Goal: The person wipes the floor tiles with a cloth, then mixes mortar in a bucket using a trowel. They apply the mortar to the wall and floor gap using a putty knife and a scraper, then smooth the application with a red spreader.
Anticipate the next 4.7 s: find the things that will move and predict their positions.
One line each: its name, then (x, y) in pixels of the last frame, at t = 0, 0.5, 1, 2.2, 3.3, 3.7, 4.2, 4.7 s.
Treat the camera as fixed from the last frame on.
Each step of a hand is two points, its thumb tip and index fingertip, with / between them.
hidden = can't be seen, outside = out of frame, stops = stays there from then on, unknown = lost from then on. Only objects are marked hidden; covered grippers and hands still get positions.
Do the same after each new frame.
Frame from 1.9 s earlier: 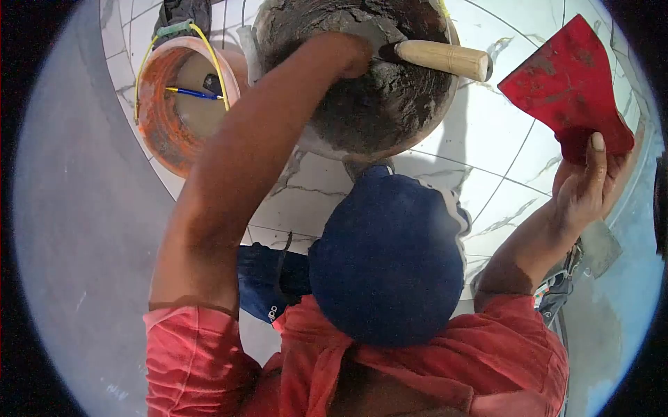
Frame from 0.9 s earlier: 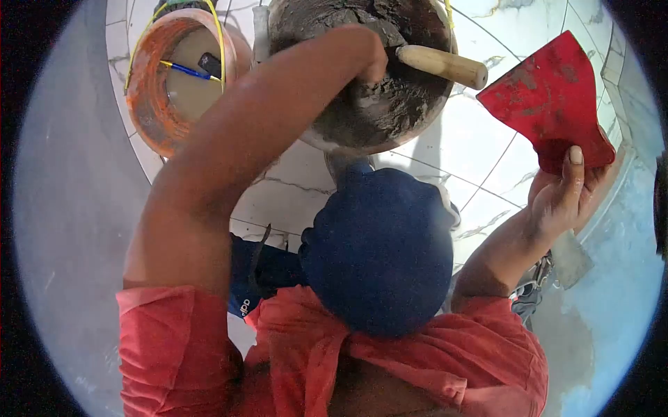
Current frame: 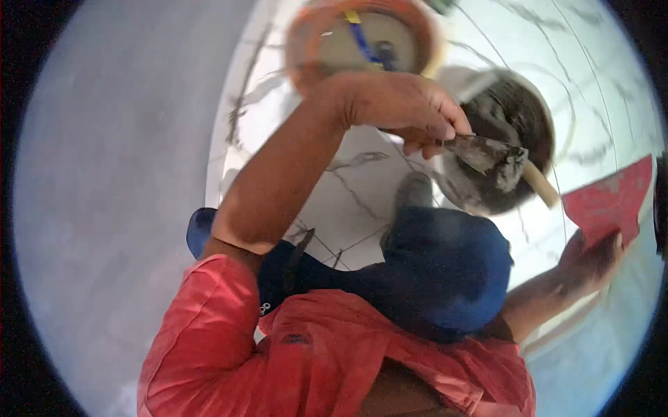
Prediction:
red plastic spreader: (610, 203) (252, 145) (267, 106) (262, 87) (268, 76) (268, 73) (254, 105) (431, 130)
metal putty knife with wooden handle: (472, 151) (251, 136) (269, 120) (266, 126) (270, 170) (268, 178) (268, 176) (277, 159)
left hand: (441, 142)/(449, 142) (248, 137)/(254, 127) (261, 112)/(265, 104) (262, 129)/(265, 122) (266, 174)/(270, 167) (263, 182)/(268, 175) (265, 178)/(270, 174) (285, 163)/(286, 166)
right hand: (618, 237)/(627, 210) (261, 136)/(266, 119) (276, 104)/(282, 97) (266, 86)/(274, 76) (272, 77)/(281, 65) (272, 72)/(281, 61) (264, 103)/(269, 93) (446, 160)/(463, 139)

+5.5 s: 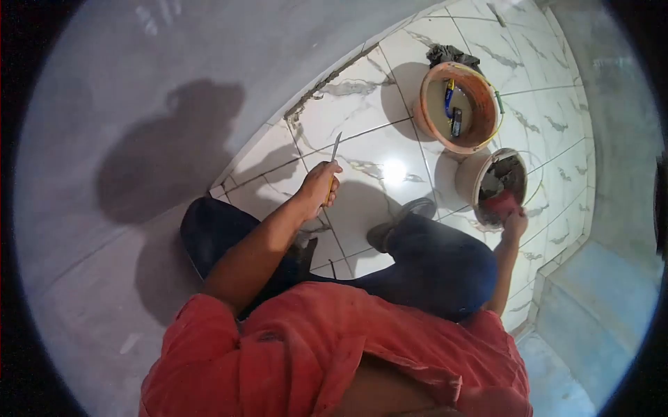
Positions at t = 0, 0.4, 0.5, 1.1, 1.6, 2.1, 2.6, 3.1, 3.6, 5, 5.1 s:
metal putty knife with wooden handle: (334, 158) (341, 154) (341, 153) (338, 110) (350, 84) (343, 79) (342, 78) (340, 77) (341, 75) (329, 89) (329, 90)
left hand: (335, 166)/(341, 173) (338, 158)/(349, 162) (340, 157)/(353, 159) (319, 148)/(311, 123) unknown
right hand: (515, 207)/(514, 206) (511, 173)/(512, 165) (451, 173)/(448, 157) (339, 119)/(340, 104) (351, 95)/(347, 82) (347, 94)/(339, 79) (346, 90)/(338, 76) (344, 88)/(337, 79) (349, 85)/(340, 76) (335, 102)/(326, 89) (336, 104)/(327, 90)

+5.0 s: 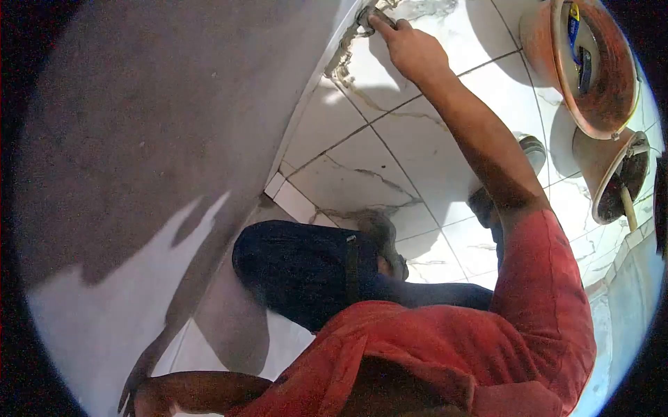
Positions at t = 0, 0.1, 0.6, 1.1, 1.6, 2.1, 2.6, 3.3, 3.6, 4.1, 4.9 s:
metal putty knife with wooden handle: (380, 19) (380, 20) (378, 19) (374, 17) (377, 15) (378, 11) (378, 19) (372, 28) (372, 26) (374, 38) (355, 47)
right hand: (398, 38)/(375, 19) (399, 41)/(376, 21) (394, 39)/(367, 16) (386, 36)/(367, 19) (395, 37)/(372, 20) (397, 30)/(371, 13) (397, 35)/(383, 25) (383, 46)/(370, 35) (383, 47)/(370, 34) (383, 54)/(369, 42) (369, 67)/(345, 48)

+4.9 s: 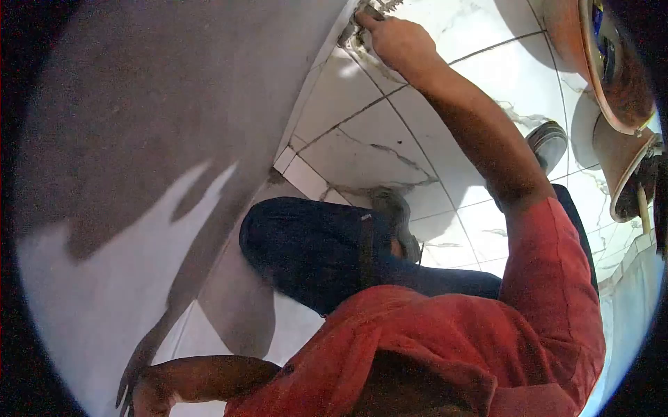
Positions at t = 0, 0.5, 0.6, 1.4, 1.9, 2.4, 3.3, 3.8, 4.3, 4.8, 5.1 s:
metal putty knife with wooden handle: (371, 15) (389, 26) (387, 32) (377, 11) (383, 10) (377, 15) (375, 16) (361, 26) (392, 23) (376, 20) (358, 19)
right hand: (386, 35)/(361, 16) (407, 51)/(379, 27) (404, 54)/(377, 30) (390, 35)/(367, 12) (384, 37)/(375, 9) (381, 43)/(374, 14) (374, 38)/(383, 6) (361, 48)/(370, 23) (399, 40)/(403, 15) (390, 28)/(386, 12) (370, 30)/(373, 19)

